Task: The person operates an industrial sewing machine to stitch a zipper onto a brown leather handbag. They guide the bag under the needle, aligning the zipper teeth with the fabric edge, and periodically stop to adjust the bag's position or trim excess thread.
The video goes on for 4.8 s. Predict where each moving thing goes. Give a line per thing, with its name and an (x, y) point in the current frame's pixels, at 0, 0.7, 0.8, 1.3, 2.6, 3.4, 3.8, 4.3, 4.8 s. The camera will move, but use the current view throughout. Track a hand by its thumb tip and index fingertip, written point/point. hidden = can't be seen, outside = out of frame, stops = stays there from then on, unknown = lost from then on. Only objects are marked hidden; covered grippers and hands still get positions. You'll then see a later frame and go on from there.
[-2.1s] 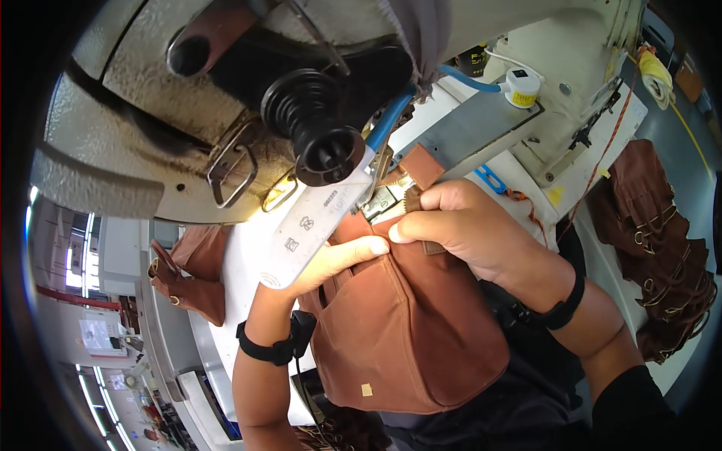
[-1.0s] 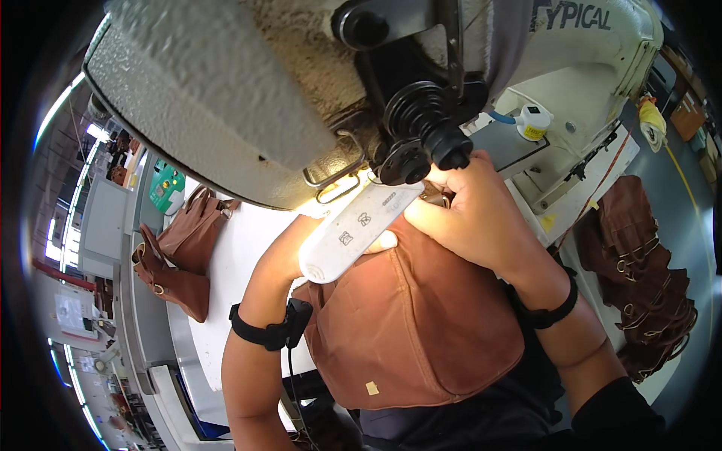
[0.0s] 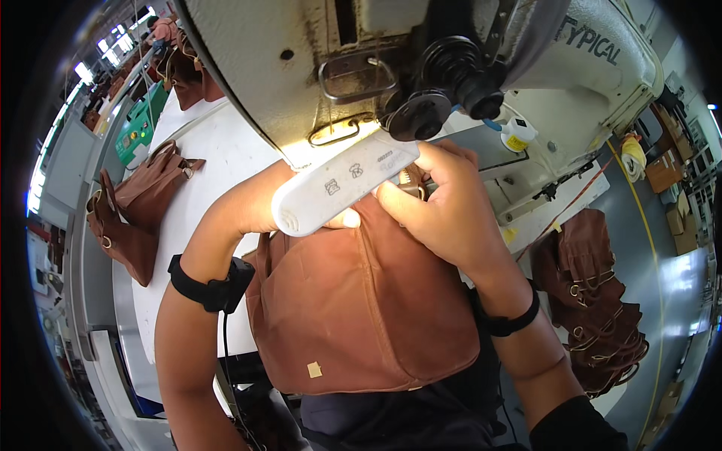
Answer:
brown leather handbag with zipper: (363, 299) (368, 298) (366, 296) (370, 300) (332, 290) (282, 232) (282, 230) (298, 246) (295, 240)
left hand: (354, 229)/(368, 141) (349, 231)/(358, 158) (350, 231)/(358, 158) (340, 204)/(329, 161) (336, 208)/(321, 165) (300, 275)/(313, 216) (315, 263)/(325, 212) (354, 283)/(345, 211) (353, 294)/(330, 211)
right hand: (383, 188)/(392, 175) (384, 185)/(387, 178) (384, 185)/(388, 178) (381, 177)/(385, 174) (381, 215)/(382, 211) (359, 247)/(364, 263) (351, 193)/(350, 215) (374, 244)/(354, 252) (360, 244)/(339, 244)

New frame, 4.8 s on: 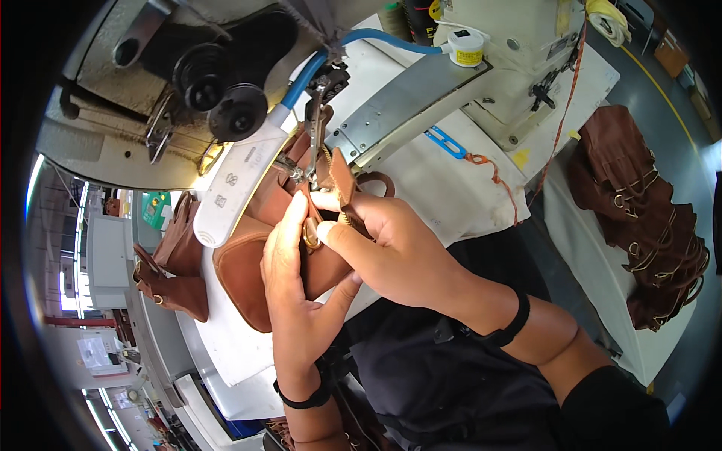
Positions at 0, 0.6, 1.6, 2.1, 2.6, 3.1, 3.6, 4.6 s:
brown leather handbag with zipper: (276, 242) (283, 253) (267, 244) (271, 236) (266, 232) (273, 224) (277, 224) (266, 221)
left hand: (357, 273)/(301, 204) (374, 269)/(307, 202) (330, 219)/(302, 210) (318, 220)/(311, 222) (306, 207)/(305, 212) (290, 187)/(291, 195) (338, 251)/(323, 221) (320, 240)/(301, 198)
right hand: (328, 226)/(318, 232) (341, 218)/(333, 226) (351, 235)/(344, 231) (344, 236)/(340, 242) (333, 218)/(332, 226) (339, 209)/(339, 208) (349, 221)/(340, 216) (333, 183)/(332, 205)

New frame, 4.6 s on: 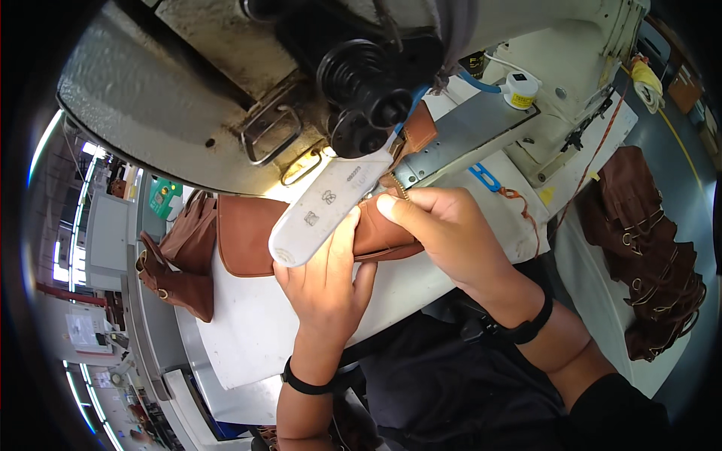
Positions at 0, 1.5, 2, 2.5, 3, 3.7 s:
brown leather handbag with zipper: (310, 231) (302, 215) (288, 213) (289, 213) (288, 214) (295, 217)
left hand: (359, 256)/(352, 213) (361, 243)/(371, 212) (353, 245)/(361, 211) (358, 238)/(362, 209) (361, 241)/(363, 216) (353, 235)/(360, 205)
right hand: (388, 202)/(381, 223) (397, 183)/(378, 177) (378, 160)/(392, 195) (402, 203)/(386, 186) (401, 211)/(385, 194) (398, 207)/(386, 193)

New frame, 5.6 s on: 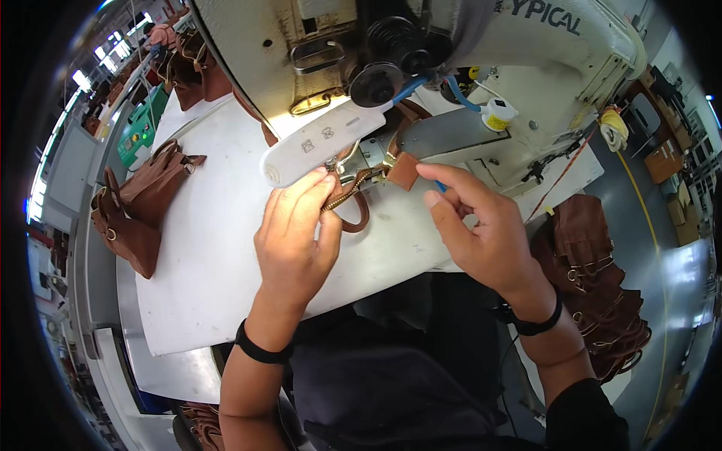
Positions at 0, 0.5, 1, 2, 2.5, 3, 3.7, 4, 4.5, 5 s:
brown leather handbag with zipper: (327, 180) (333, 185) (339, 190) (336, 190) (333, 191) (334, 186) (331, 185) (332, 185) (280, 104) (290, 101)
left hand: (322, 208)/(329, 180) (321, 209)/(329, 180) (320, 214)/(331, 185) (318, 209)/(327, 183) (320, 208)/(328, 181) (321, 206)/(329, 178) (316, 200)/(323, 173) (319, 203)/(323, 174) (309, 206)/(316, 150) (321, 171)/(331, 157)
right hand: (432, 198)/(428, 172) (344, 186)/(344, 218) (348, 190)/(348, 220) (347, 186)/(343, 217) (347, 183)/(344, 218) (348, 185)/(342, 214) (344, 180)/(335, 206) (344, 187)/(334, 214) unknown

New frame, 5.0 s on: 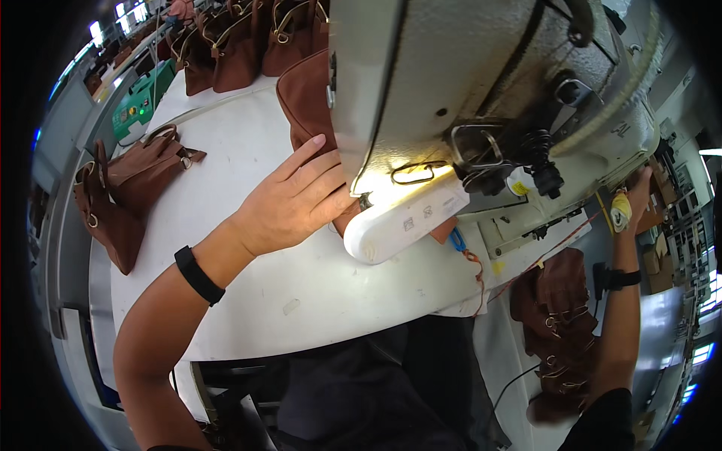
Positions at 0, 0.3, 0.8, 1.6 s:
brown leather handbag with zipper: (316, 124) (301, 116) (286, 116) (224, 228)
sewing machine handwheel: (648, 163) (641, 131) (635, 126) (623, 127)
left hand: (336, 206)/(349, 193) (329, 210)/(336, 200) (292, 182)/(320, 159) (266, 274)/(273, 240)
right hand: (646, 160)/(637, 151) (646, 107)/(639, 110) (634, 94)/(627, 101) (640, 115)/(630, 115)

